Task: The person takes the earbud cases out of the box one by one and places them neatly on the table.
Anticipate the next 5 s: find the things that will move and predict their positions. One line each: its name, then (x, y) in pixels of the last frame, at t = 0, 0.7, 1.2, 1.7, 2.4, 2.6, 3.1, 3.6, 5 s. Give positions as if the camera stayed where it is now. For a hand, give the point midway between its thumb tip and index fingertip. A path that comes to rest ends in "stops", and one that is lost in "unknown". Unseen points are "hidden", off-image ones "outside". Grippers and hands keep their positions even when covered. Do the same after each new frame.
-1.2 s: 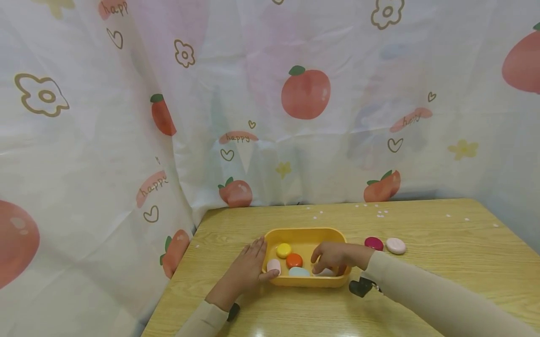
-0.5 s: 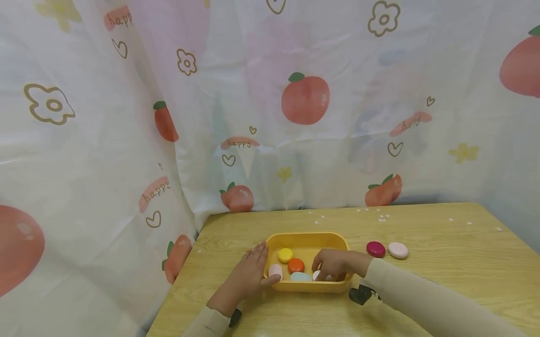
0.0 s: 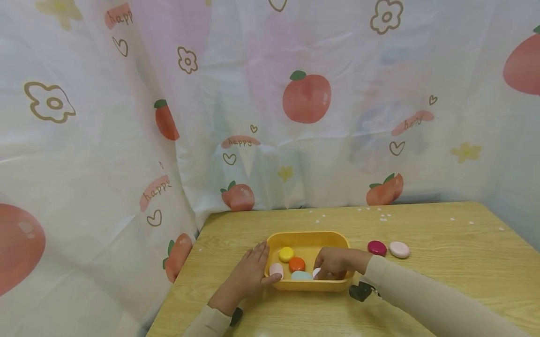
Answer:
white oval earbud case: (320, 274) (319, 273) (318, 272) (318, 267) (326, 263) (329, 262) (333, 257) (342, 252) (382, 248)
right hand: (324, 277) (323, 274) (322, 272) (321, 266) (328, 262) (331, 260) (335, 255) (344, 249) (383, 243)

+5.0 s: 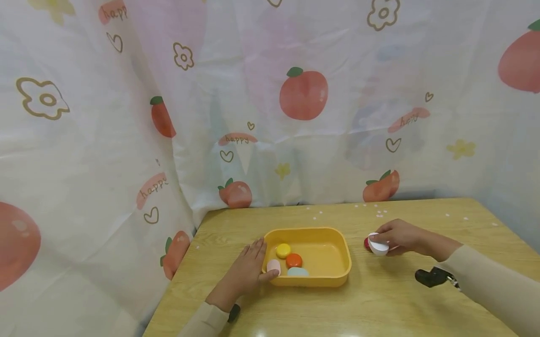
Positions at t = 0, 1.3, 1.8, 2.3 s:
white oval earbud case: (378, 244) (406, 237) (412, 238) (415, 241)
right hand: (379, 239) (408, 230) (414, 230) (417, 232)

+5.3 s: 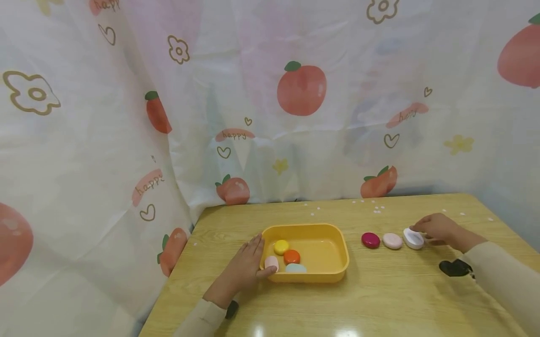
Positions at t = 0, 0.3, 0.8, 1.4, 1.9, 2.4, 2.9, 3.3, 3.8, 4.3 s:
right hand: (420, 227) (419, 225) (411, 220) (393, 218) (374, 218) (352, 220) (340, 221) (332, 223) (325, 230) (317, 235)

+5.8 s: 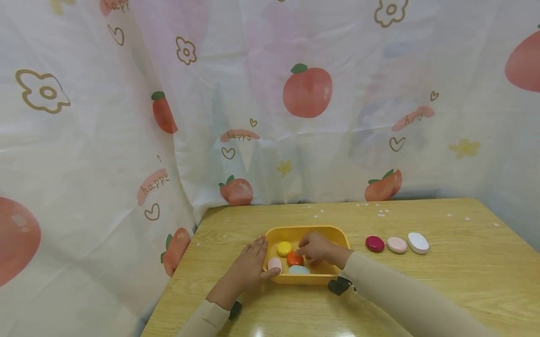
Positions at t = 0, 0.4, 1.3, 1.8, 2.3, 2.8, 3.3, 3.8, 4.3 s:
orange earbud case: (294, 258) (294, 259) (295, 257) (299, 257) (301, 256) (305, 251) (313, 247) (322, 242) (330, 238)
right hand: (307, 250) (302, 254) (302, 256) (304, 255) (307, 254) (310, 250) (318, 245) (326, 241) (334, 237)

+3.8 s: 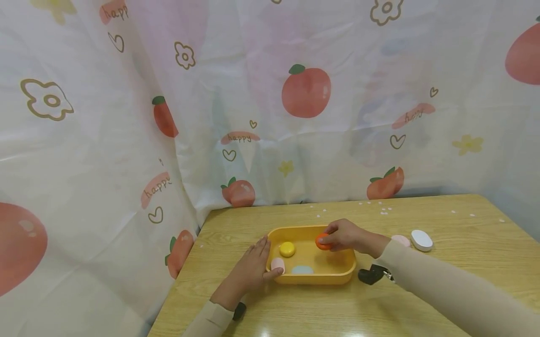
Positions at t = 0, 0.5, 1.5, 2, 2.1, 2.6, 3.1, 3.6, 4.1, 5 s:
orange earbud case: (324, 242) (332, 237) (354, 235) (368, 231) (371, 231) (389, 228) (407, 229) (420, 233) (433, 231) (445, 237)
right hand: (328, 240) (336, 236) (358, 233) (372, 229) (376, 229) (394, 224) (412, 226) (426, 228) (439, 226) (453, 231)

